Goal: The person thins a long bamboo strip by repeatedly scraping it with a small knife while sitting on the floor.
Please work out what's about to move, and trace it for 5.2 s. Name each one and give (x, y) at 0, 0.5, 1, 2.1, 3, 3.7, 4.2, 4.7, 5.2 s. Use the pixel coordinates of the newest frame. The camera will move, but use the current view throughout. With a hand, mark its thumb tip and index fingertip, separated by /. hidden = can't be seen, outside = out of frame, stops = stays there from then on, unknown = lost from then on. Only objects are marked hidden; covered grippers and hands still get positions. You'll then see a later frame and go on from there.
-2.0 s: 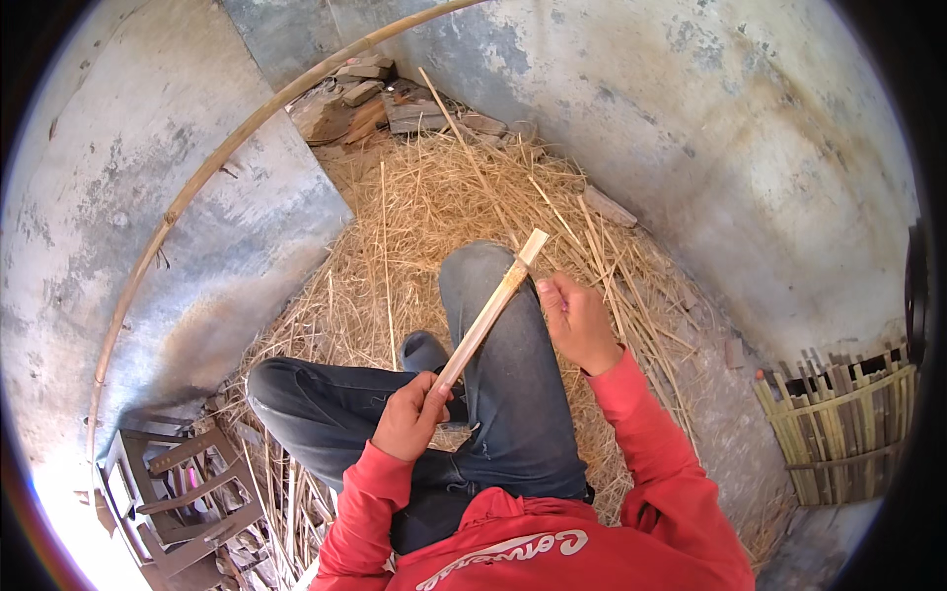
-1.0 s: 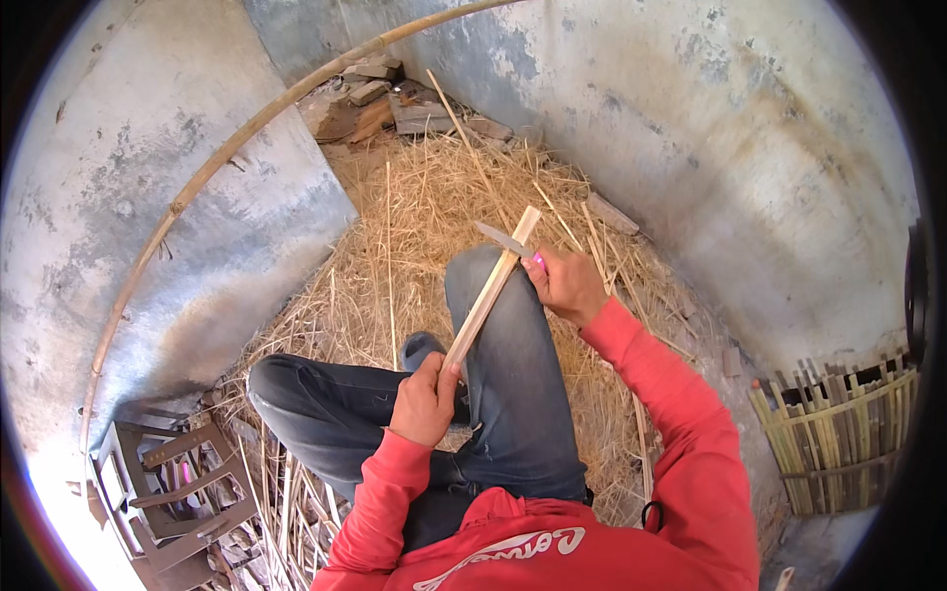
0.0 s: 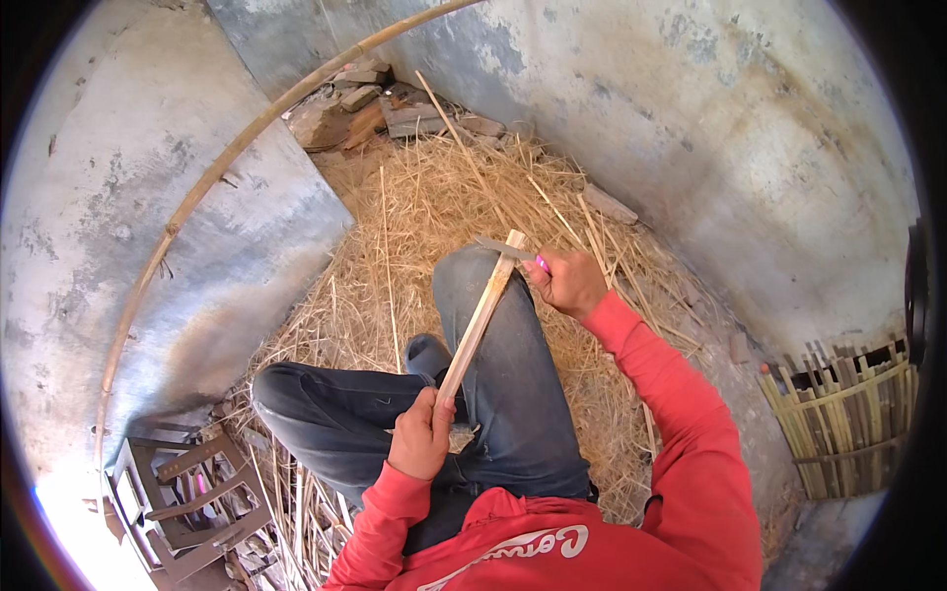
flat pale bamboo strip: (475, 328) (459, 304) (446, 299) (454, 319) (476, 331) stops
small knife with pink handle: (533, 259) (508, 226) (515, 213) (507, 260) (538, 243) (542, 247) (523, 278) (525, 293) (538, 245)
left hand: (447, 399)/(445, 414) (440, 372)/(442, 390) (426, 366)/(426, 382) (428, 389)/(431, 416) (436, 399)/(438, 425) (434, 398)/(437, 424) (435, 396)/(438, 423) (436, 394)/(439, 421) (437, 391)/(437, 414)
right hand: (525, 263)/(548, 273) (500, 237)/(521, 244) (507, 220)/(532, 227) (499, 265)/(527, 274) (544, 233)/(548, 270) (550, 235)/(551, 271) (527, 269)/(536, 299) (519, 272)/(541, 309) (527, 258)/(530, 282)

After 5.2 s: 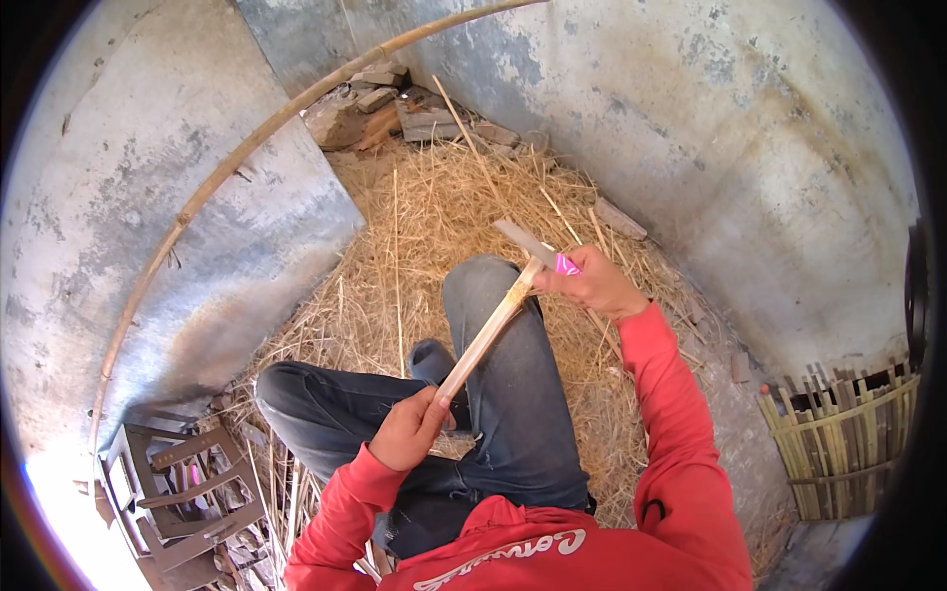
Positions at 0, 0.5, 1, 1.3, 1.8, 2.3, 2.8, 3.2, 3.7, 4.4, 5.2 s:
small knife with pink handle: (553, 259) (527, 329) (590, 240) (555, 241) (539, 267) (568, 261) (558, 295) (560, 274) (535, 285) (546, 296) (538, 260)
left hand: (445, 398)/(444, 420) (459, 387)/(459, 411) (455, 381)/(455, 411) (458, 385)/(458, 410) (459, 386)/(459, 412) (458, 390)/(455, 408) (457, 399)/(455, 419) (447, 388)/(446, 413) (453, 397)/(457, 421) (456, 404)/(449, 420) (461, 423)/(462, 436)
right hand: (542, 270)/(543, 294) (529, 327)/(536, 328) (598, 247)/(587, 267) (559, 244)/(565, 271) (546, 269)/(555, 305) (542, 275)/(550, 286) (540, 312)/(548, 308) (566, 276)/(561, 298) (527, 288)/(551, 303) (536, 294)/(556, 315) (542, 275)/(554, 291)

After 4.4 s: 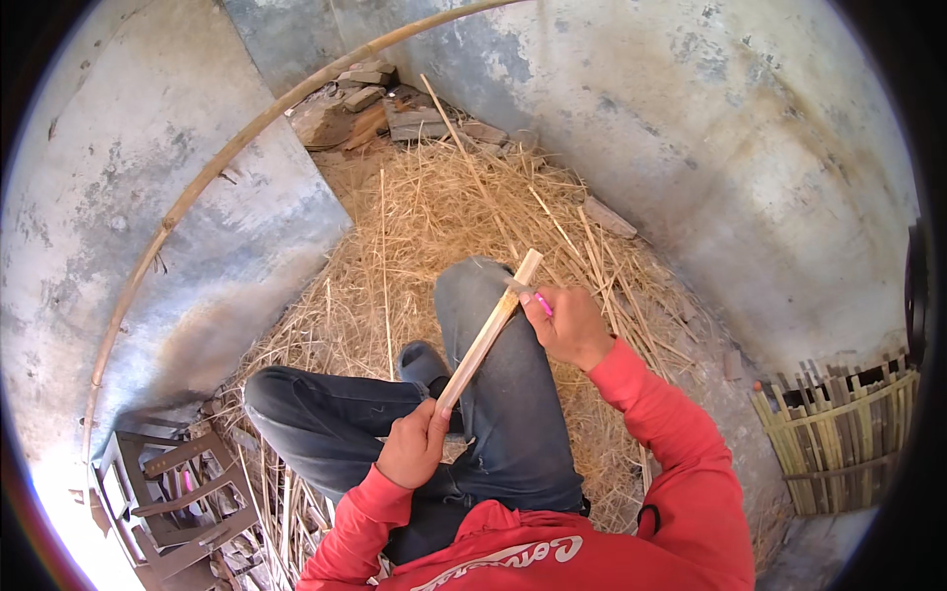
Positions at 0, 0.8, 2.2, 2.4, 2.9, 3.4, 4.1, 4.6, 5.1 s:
flat pale bamboo strip: (481, 344) (480, 357) (459, 350) (456, 354) (463, 356) (460, 354) (469, 360) (465, 361) (479, 377)
small knife with pink handle: (536, 298) (527, 261) (516, 278) (517, 273) (545, 243) (507, 305) (508, 308) (506, 304) (548, 262)
left hand: (446, 410)/(439, 425) (452, 428)/(452, 441) (432, 428)/(430, 444) (431, 429)/(431, 445) (433, 436)/(433, 451) (429, 432)/(431, 458) (435, 434)/(437, 459) (435, 439)/(438, 466) (436, 452)/(438, 477)
right hand: (525, 296)/(545, 317) (531, 276)/(544, 292) (505, 284)/(534, 292) (506, 282)/(531, 288) (527, 258)/(553, 269) (494, 310)/(527, 325) (496, 311)/(526, 324) (496, 305)/(527, 314) (552, 266)/(553, 292)

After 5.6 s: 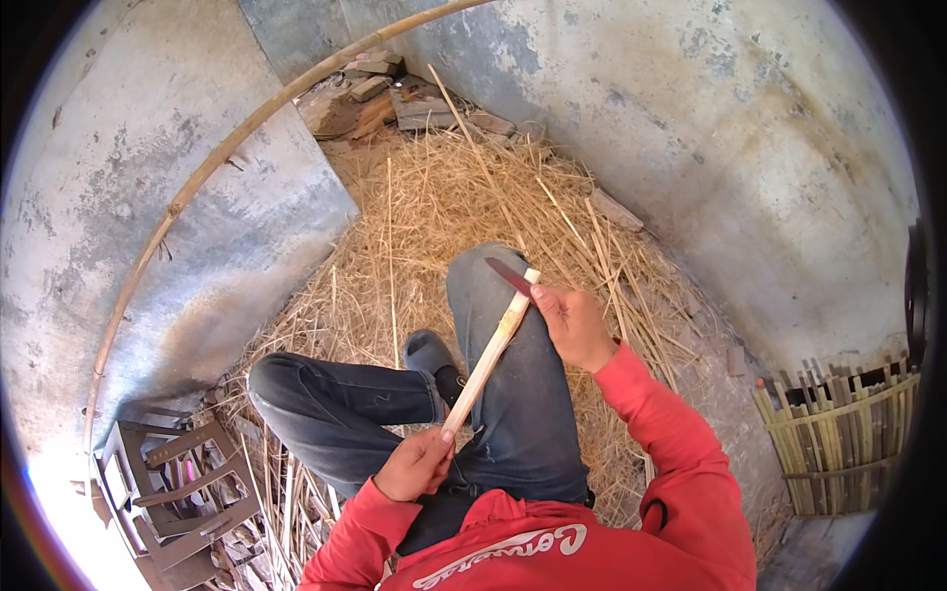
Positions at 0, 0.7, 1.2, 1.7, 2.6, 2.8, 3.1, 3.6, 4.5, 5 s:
flat pale bamboo strip: (487, 361) (485, 358) (479, 355) (486, 346) (471, 352) (484, 337) (478, 349) (475, 350) (476, 342) (482, 364)
small knife with pink handle: (527, 290) (534, 299) (531, 293) (567, 289) (503, 292) (496, 311) (526, 251) (506, 286) (529, 295) (574, 235)
left hand: (446, 432)/(447, 457) (446, 427)/(447, 453) (445, 423)/(443, 443) (446, 416)/(446, 444) (432, 414)/(425, 442) (446, 395)/(439, 425) (435, 413)/(430, 442) (436, 412)/(430, 442) (434, 409)/(429, 440) (438, 430)/(435, 460)
right hand: (537, 288)/(538, 306) (530, 292)/(549, 335) (519, 309)/(524, 307) (537, 316)/(547, 320) (510, 295)/(518, 308) (504, 309)/(511, 326) (535, 257)/(538, 278) (515, 286)/(518, 303) (523, 297)/(542, 309) (563, 230)/(579, 258)

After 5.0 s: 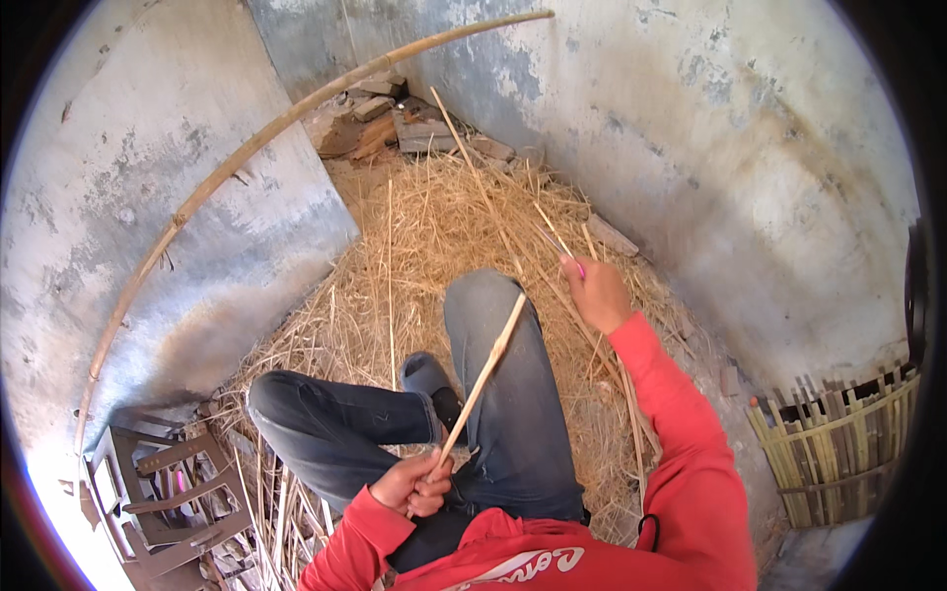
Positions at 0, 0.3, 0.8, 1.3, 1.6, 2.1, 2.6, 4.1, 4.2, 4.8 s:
flat pale bamboo strip: (479, 384) (480, 382) (472, 389) (476, 377) (469, 379) (468, 382) (469, 384) (475, 374) (476, 372) (477, 361)
small knife with pink handle: (571, 260) (523, 333) (574, 253) (538, 291) (512, 338) (534, 296) (535, 303) (519, 329) (523, 322) (518, 308)
left hand: (436, 448)/(432, 477) (434, 446)/(432, 475) (431, 451)/(427, 480) (431, 440)/(429, 471) (425, 442)/(422, 474) (424, 446)/(420, 477) (430, 445)/(428, 476) (441, 437)/(435, 453) (441, 437)/(436, 453) (446, 432)/(437, 445)
right hand: (561, 255)/(575, 283) (510, 334)/(536, 352) (576, 250)/(591, 279) (528, 297)/(551, 308) (504, 344)/(534, 354) (522, 307)/(544, 321) (524, 308)/(547, 320) (513, 329)/(543, 336) (516, 322)/(546, 330) (518, 305)/(546, 312)

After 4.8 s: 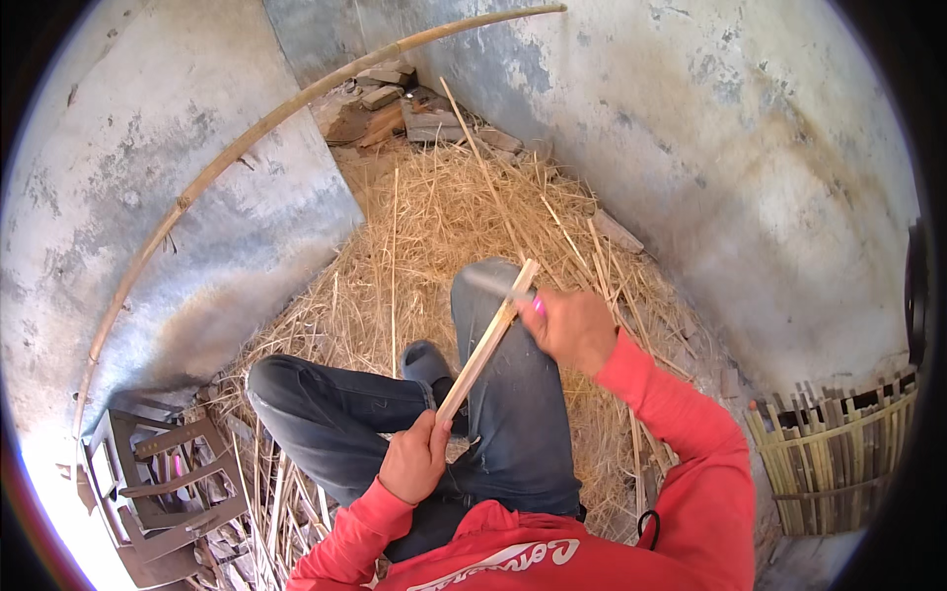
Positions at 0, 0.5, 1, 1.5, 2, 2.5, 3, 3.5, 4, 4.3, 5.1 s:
flat pale bamboo strip: (482, 352) (483, 354) (470, 368) (457, 363) (476, 344) (516, 315) (508, 363) (552, 369) (535, 331) (506, 347) (447, 315)
small knife with pink handle: (525, 300) (567, 258) (559, 282) (543, 269) (535, 290) (593, 303) (588, 321) (702, 299) (692, 309) (625, 282) (569, 236)
left hand: (448, 422)/(439, 435) (447, 425)/(442, 439) (421, 458)/(419, 454) (373, 452)/(379, 452) (412, 403)/(418, 399) (446, 393)/(463, 392) (422, 463)/(459, 471) (408, 472)/(410, 468) (386, 465)/(379, 439) (394, 450)/(389, 428) (351, 439)/(342, 416)
right hand: (525, 297)/(554, 306) (554, 261)/(574, 284) (520, 288)/(545, 299) (563, 280)/(551, 299) (554, 291)/(553, 308) (550, 316)/(566, 330) (527, 351)/(569, 354) (665, 290)/(678, 309) (683, 307)/(662, 306) (591, 284)/(594, 283) (533, 220)/(540, 240)

